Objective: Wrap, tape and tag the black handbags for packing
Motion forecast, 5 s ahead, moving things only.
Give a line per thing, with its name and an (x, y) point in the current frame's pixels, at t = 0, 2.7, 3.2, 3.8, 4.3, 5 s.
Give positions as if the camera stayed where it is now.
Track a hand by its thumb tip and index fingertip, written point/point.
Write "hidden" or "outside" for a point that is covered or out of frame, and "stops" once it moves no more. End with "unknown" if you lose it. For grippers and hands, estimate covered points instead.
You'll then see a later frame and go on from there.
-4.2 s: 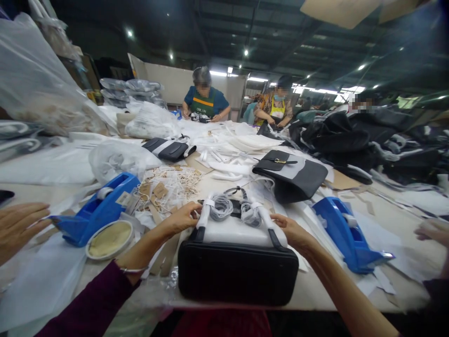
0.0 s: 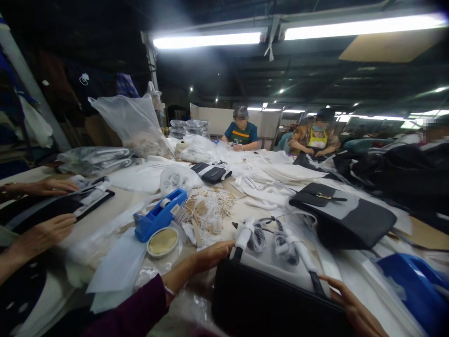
black handbag with wrapped straps: (274, 288) (272, 275) (278, 281) (280, 284) (275, 280) (272, 279)
left hand: (230, 249)/(248, 252) (243, 253)/(241, 241) (243, 254)/(239, 256) (242, 265)/(246, 246) (246, 255)/(240, 251) (246, 250)/(240, 252)
right hand: (348, 298)/(316, 275) (316, 284)/(317, 284) (331, 298)/(321, 278) (337, 287)/(316, 271) (315, 276)/(311, 278) (302, 271)/(304, 279)

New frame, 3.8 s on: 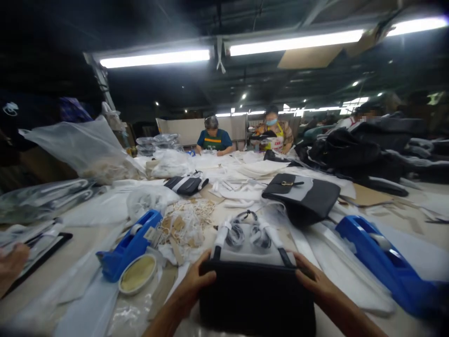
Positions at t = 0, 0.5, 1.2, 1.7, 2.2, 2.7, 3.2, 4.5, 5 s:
black handbag with wrapped straps: (255, 279) (252, 277) (252, 276) (251, 270) (251, 262) (246, 261) (244, 260) hidden hidden
white foam stick: hidden hidden hidden hidden hidden hidden hidden (231, 186) (216, 188)
left hand: (214, 273)/(221, 252) (222, 261)/(219, 259) (225, 256)/(221, 259) (224, 250)/(220, 254) (223, 246)/(226, 237) (248, 252)/(242, 243) (247, 252)/(242, 242) unknown
right hand: (299, 264)/(286, 255) (283, 260)/(283, 263) (277, 258)/(281, 266) (272, 252)/(277, 261) (268, 242)/(271, 249) (267, 243)/(270, 250) (266, 243)/(270, 250) (232, 188)/(230, 189) (213, 188)/(211, 189)

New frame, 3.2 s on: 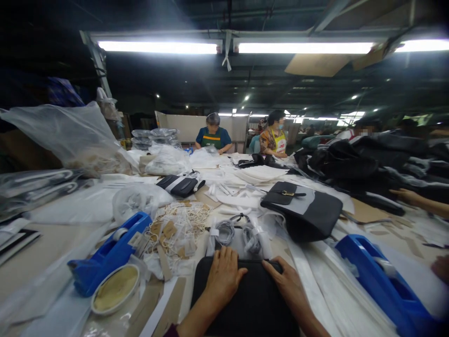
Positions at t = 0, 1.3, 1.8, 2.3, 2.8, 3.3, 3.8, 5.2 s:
black handbag with wrapped straps: (240, 281) hidden hidden (238, 266) (244, 282) stops
white foam stick: hidden (229, 192) (213, 193) (234, 184) (340, 255) hidden hidden hidden
right hand: (266, 263)/(269, 270) (230, 194)/(228, 195) (209, 193)/(207, 193) (247, 186)/(246, 183) (395, 278)/(393, 277) unknown

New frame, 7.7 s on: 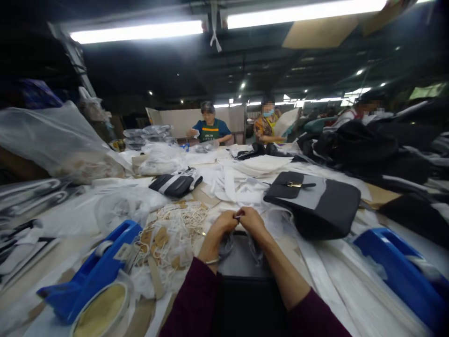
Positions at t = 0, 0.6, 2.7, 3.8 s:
black handbag with wrapped straps: (244, 286) (246, 287) (249, 307) (257, 291)
right hand: (242, 221)/(237, 218) (232, 219)/(228, 216) unknown

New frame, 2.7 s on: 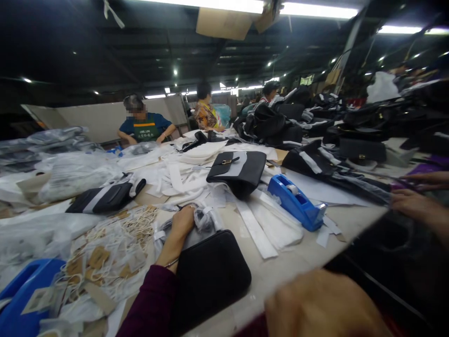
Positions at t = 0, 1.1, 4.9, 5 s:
black handbag with wrapped straps: (205, 267) (208, 252) (205, 255) (203, 256)
long white wrapping strip: (254, 227) (254, 227) (218, 324) outside
left hand: (195, 213)/(196, 216) (192, 214)/(194, 217) (159, 212)/(157, 206) (158, 211)/(157, 205)

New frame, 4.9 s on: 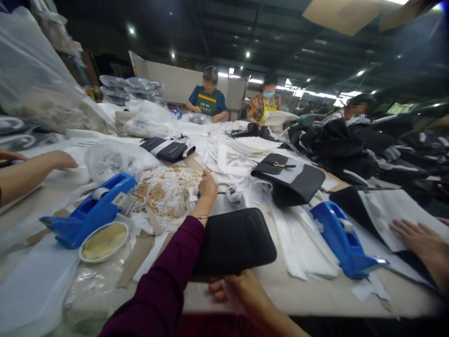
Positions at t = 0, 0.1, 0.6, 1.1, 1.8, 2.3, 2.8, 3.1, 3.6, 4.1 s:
long white wrapping strip: (230, 292) (222, 301) (239, 300) (224, 171) (222, 223) (223, 232) (229, 230) (231, 235) (231, 245) (233, 261)
left hand: (208, 179)/(207, 174) (209, 179)/(208, 173) (219, 171)/(221, 170) (215, 169)/(219, 170) (225, 190)/(223, 192) (226, 192)/(225, 193) (230, 208)/(236, 208) (221, 249)/(234, 241) (226, 260)/(236, 245) (228, 262)/(238, 244)
right hand: (218, 273)/(215, 277) (216, 295)/(212, 294) outside (222, 182)/(220, 182) (225, 232)/(221, 234) (227, 255)/(219, 250) (220, 273)/(218, 253) (245, 284)/(234, 272) (263, 331)/(251, 323) outside

